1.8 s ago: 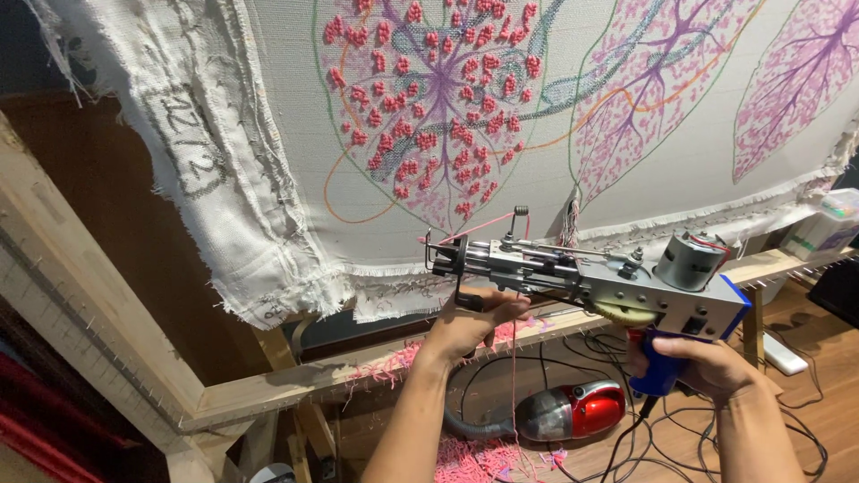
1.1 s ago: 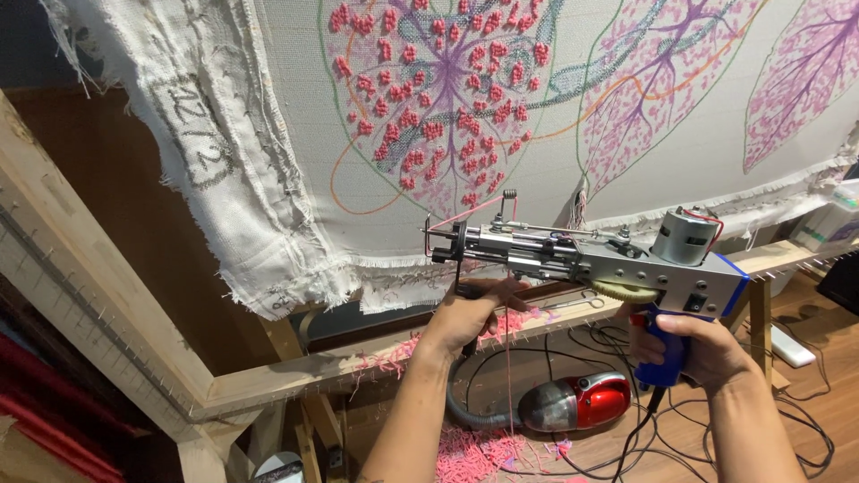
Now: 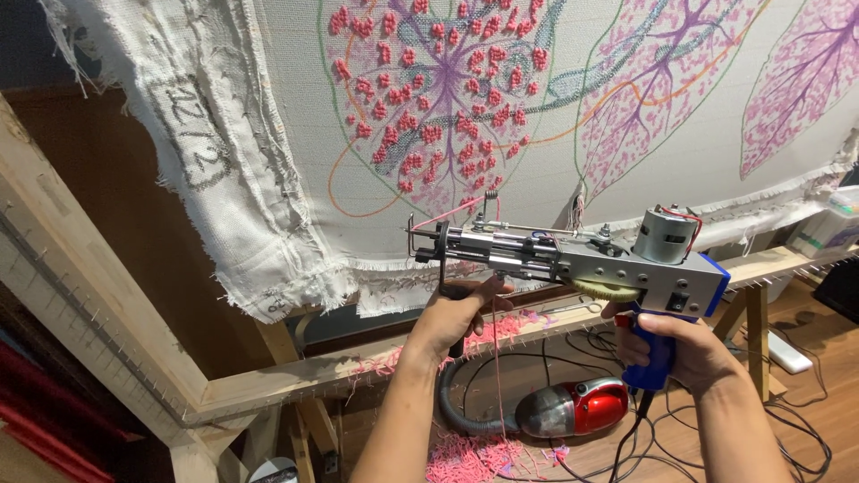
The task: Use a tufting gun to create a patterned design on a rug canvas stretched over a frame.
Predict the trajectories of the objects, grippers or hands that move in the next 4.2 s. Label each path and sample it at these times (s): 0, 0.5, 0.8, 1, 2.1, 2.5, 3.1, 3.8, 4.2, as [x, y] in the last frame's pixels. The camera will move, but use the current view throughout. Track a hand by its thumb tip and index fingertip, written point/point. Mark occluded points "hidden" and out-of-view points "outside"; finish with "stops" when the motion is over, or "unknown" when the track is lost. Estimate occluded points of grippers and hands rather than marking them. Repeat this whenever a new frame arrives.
silver and blue tufting gun threaded with pink yarn: [611, 270] [611, 271] [608, 269] [604, 263] [668, 249] [707, 243] [716, 232] [620, 257] [577, 257]
left hand: [498, 283]/[510, 290] [499, 282]/[509, 291] [497, 282]/[508, 286] [493, 277]/[503, 284] [543, 267]/[542, 266] [547, 273]/[544, 273] [449, 238]/[452, 234] [513, 265]/[499, 287] [478, 255]/[476, 285]
right hand: [648, 328]/[615, 309] [647, 327]/[620, 304] [646, 327]/[617, 302] [639, 317]/[618, 313] [697, 316]/[694, 300] [727, 314]/[723, 296] [738, 309]/[737, 289] [648, 322]/[645, 305] [596, 324]/[601, 321]

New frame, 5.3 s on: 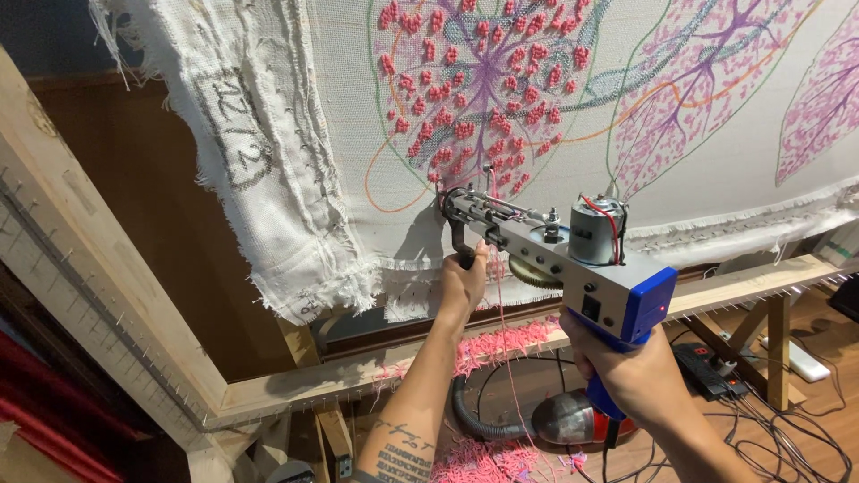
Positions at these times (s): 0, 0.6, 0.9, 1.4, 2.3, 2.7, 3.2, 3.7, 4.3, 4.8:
silver and blue tufting gun threaded with pink yarn: [561, 266] [591, 249] [640, 261] [645, 272] [580, 253] [565, 246] [599, 243] [661, 264] [621, 266] [570, 252]
left hand: [480, 250]/[473, 267] [493, 243]/[506, 234] [533, 273]/[545, 272] [542, 298]/[546, 305] [519, 263]/[517, 261] [514, 254]/[513, 255] [524, 259]/[527, 241] [543, 270]/[557, 273] [536, 283]/[539, 288] [509, 256]/[510, 261]
right hand: [568, 327]/[569, 326] [602, 322]/[601, 301] [668, 343]/[660, 323] [679, 359]/[664, 337] [598, 333]/[589, 313] [577, 320]/[575, 311] [624, 322]/[613, 301] [692, 352]/[669, 323] [651, 344]/[636, 331] [583, 330]/[577, 313]

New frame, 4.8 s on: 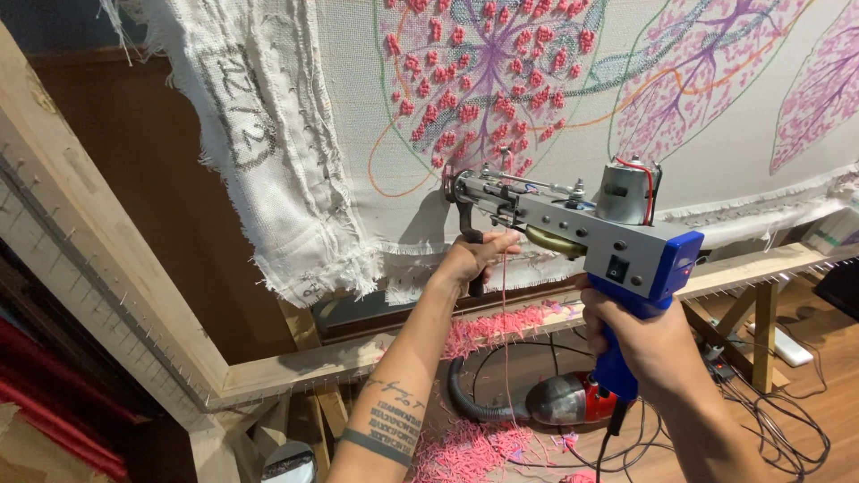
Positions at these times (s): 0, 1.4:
silver and blue tufting gun threaded with pink yarn: [576, 229] [648, 243]
left hand: [514, 235]/[514, 241] [557, 272]/[556, 273]
right hand: [590, 301]/[583, 286] [674, 324]/[657, 303]

